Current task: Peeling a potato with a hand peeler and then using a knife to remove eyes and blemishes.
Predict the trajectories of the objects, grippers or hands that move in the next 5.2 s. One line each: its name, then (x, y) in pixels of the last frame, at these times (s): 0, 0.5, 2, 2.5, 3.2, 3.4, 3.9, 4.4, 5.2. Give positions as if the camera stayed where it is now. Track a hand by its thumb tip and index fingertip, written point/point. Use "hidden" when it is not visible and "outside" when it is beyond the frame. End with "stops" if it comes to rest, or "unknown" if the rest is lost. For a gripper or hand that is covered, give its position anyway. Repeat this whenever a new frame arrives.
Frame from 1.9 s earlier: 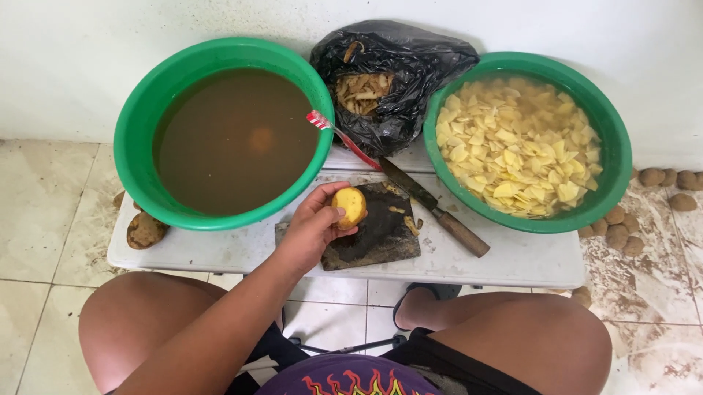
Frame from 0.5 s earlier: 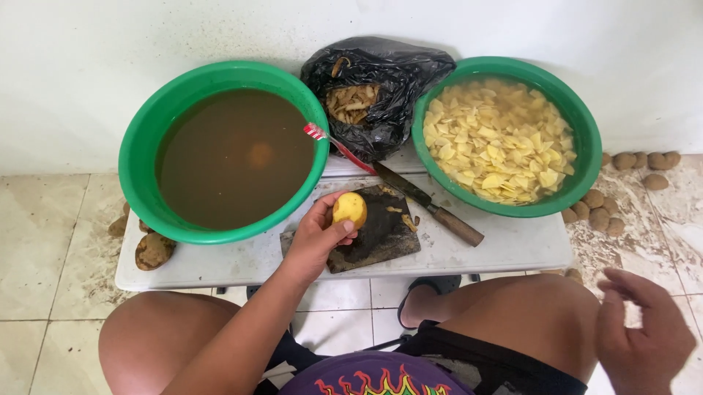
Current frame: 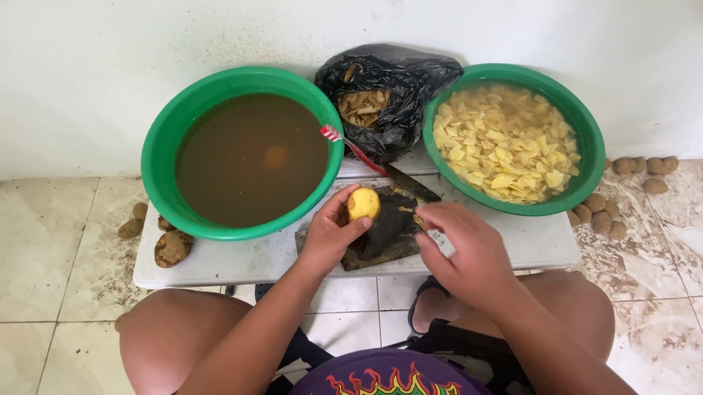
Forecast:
partly peeled potato: (364, 204) (361, 207) (352, 219) (353, 224) (353, 215) (350, 215) (352, 216) (354, 227) (361, 232)
blue toothbrush: hidden hidden hidden hidden hidden hidden (460, 96) (460, 96) (454, 44)
left hand: (370, 221)/(358, 189) (362, 216)/(354, 189) (346, 227)/(352, 203) (346, 231)/(354, 207) (354, 220)/(354, 197) (356, 220)/(354, 198) (357, 219)/(353, 196) (357, 225)/(355, 209) (366, 216)/(373, 220)
right hand: (423, 234)/(421, 212) (392, 218)/(388, 207) (384, 230)/(378, 220) (383, 231)/(378, 221) (513, 224)/(502, 212) unknown

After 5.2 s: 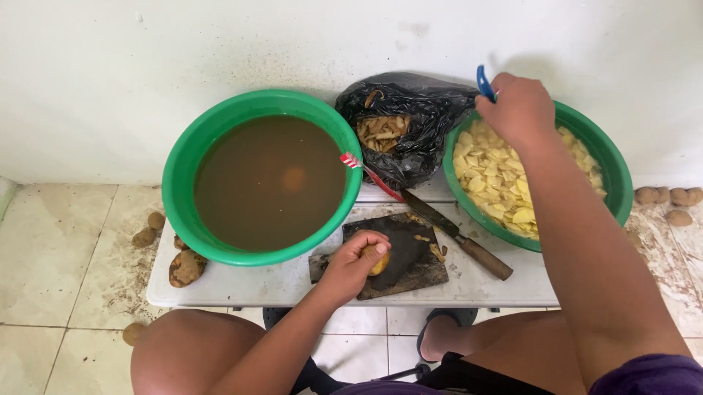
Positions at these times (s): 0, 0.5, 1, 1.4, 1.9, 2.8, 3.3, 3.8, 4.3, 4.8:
partly peeled potato: (377, 260) (375, 258) (380, 263) (380, 264) (381, 267) (382, 261) (378, 251) (383, 237) (381, 236) (371, 236)
blue toothbrush: (485, 84) (598, 141) (439, 210) (429, 189) (431, 186) (444, 189) stops
left hand: (383, 245)/(389, 248) (387, 254)/(391, 248) (393, 260)/(395, 251) (395, 264)/(397, 254) (396, 268)/(398, 257) (389, 271)/(395, 253) (381, 257)/(384, 234) (391, 257)/(377, 216) (386, 254)/(375, 217) (371, 247)/(367, 221)
right hand: (481, 100)/(491, 105) (575, 150)/(582, 147) (431, 236)/(438, 228) (427, 207)/(432, 211) (424, 204)/(426, 198) (412, 226)/(413, 202) (423, 246)/(420, 225) (410, 240)/(409, 225) (456, 249)/(460, 233) (468, 260)/(476, 239)

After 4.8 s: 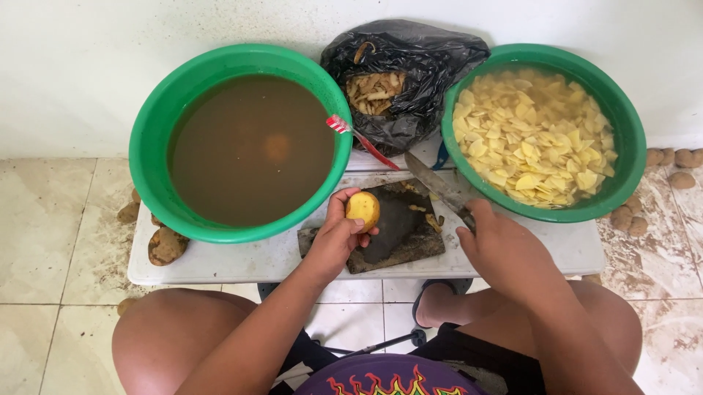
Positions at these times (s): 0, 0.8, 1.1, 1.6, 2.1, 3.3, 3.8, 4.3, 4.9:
partly peeled potato: (362, 210) (368, 204) (367, 205) (366, 206) (365, 208) (389, 242) (374, 225) (367, 216) (366, 217)
wooden-handled knife: (457, 204) (397, 231) (396, 234) (396, 237) (394, 237) (415, 186) (434, 186) (507, 167) (523, 157)
left hand: (362, 222)/(358, 194) (384, 245)/(365, 187) (383, 245)/(364, 186) (382, 248)/(363, 187) (381, 247)/(361, 189) (400, 251)/(398, 193) (376, 234)/(372, 184) (378, 227)/(361, 202) (377, 227)/(359, 186)
right hand: (467, 234)/(475, 210) (409, 250)/(410, 230) (408, 252)/(408, 232) (408, 255)/(407, 234) (406, 256)/(405, 235) (433, 214)/(445, 188) (436, 211)/(450, 184) (521, 172)/(508, 171) (520, 167)/(544, 141)

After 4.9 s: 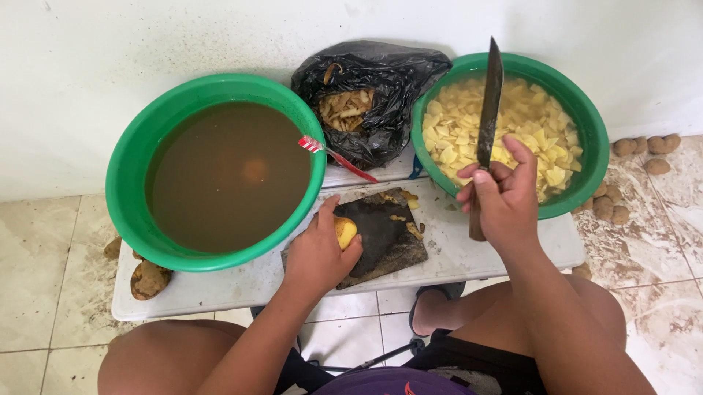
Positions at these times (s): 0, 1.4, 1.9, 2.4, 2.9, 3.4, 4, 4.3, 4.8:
partly peeled potato: (345, 233) (350, 223) (351, 220) (337, 213) (322, 215) (320, 217) (318, 217) stops
wooden-handled knife: (483, 162) (430, 175) (408, 206) (407, 215) (406, 229) stops
left hand: (356, 241)/(335, 202) (348, 239)/(347, 206) (357, 240)/(345, 202) (328, 218)/(333, 194) (341, 237)/(317, 198) (342, 241)/(312, 200) (339, 237)/(312, 201) (337, 235)/(312, 204) (337, 238)/(306, 198)
right hand: (485, 171)/(504, 145) (429, 206)/(445, 172) (406, 220)/(418, 207) (420, 230)/(433, 219) (409, 241)/(423, 232) stops

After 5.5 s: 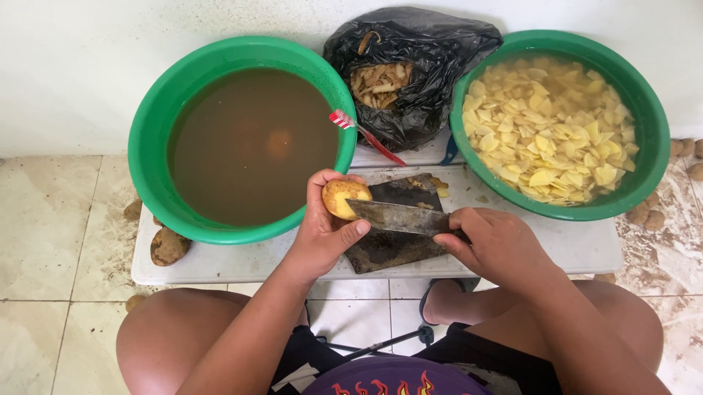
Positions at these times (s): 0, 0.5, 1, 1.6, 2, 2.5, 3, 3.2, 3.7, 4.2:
partly peeled potato: (345, 199) (343, 199) (339, 196) (335, 201) (338, 204) (334, 209) (347, 214) (358, 220) (359, 215) (360, 222)
wooden-handled knife: (438, 223) (437, 223) (437, 221) (437, 221) (438, 224) (437, 220) (444, 214) (446, 206) (431, 220) (428, 223)
left hand: (366, 221)/(338, 179) (364, 219)/(337, 180) (365, 219)/(331, 177) (364, 220)/(330, 181) (367, 232)/(337, 181) (364, 224)/(341, 192) (368, 216)/(354, 201) (380, 232)/(362, 208) (375, 219)/(353, 199) (366, 217)/(353, 205)
right hand: (440, 236)/(456, 227) (439, 238)/(454, 229) (439, 235)/(455, 226) (438, 236)/(453, 228) (441, 235)/(456, 227) (438, 235)/(454, 228) (445, 226)/(468, 219) (445, 221)/(468, 212) (431, 237)/(440, 226) (425, 242)/(436, 230)

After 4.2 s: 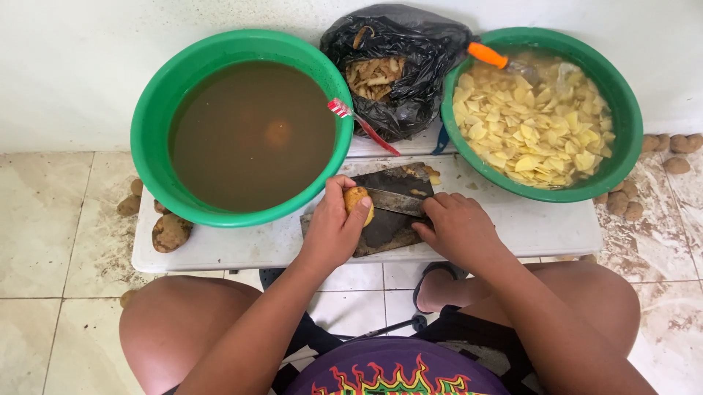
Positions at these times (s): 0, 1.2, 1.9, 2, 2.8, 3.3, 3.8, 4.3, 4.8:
partly peeled potato: (358, 204) (365, 203) (368, 205) (369, 207) (370, 209) (382, 206) stops
orange-handled peeler: (504, 63) (533, 40) (536, 86) (513, 88) (489, 98) (418, 158) (417, 157) (416, 153) (411, 163)
left hand: (364, 198)/(352, 188) (357, 205)/(362, 185) (360, 207)/(367, 191) (362, 208)/(368, 192) (367, 208)/(371, 192) (395, 209)/(389, 156) (394, 207)/(387, 163) (393, 210)/(384, 182) (393, 210)/(388, 163)
right hand: (419, 226)/(429, 215) (560, 25)/(554, 8) (551, 110)/(564, 111) (527, 112)/(536, 116) (501, 111)/(496, 113) (428, 171)/(434, 170) (425, 169)/(432, 170) (428, 169)/(432, 170) (423, 177)/(430, 177)

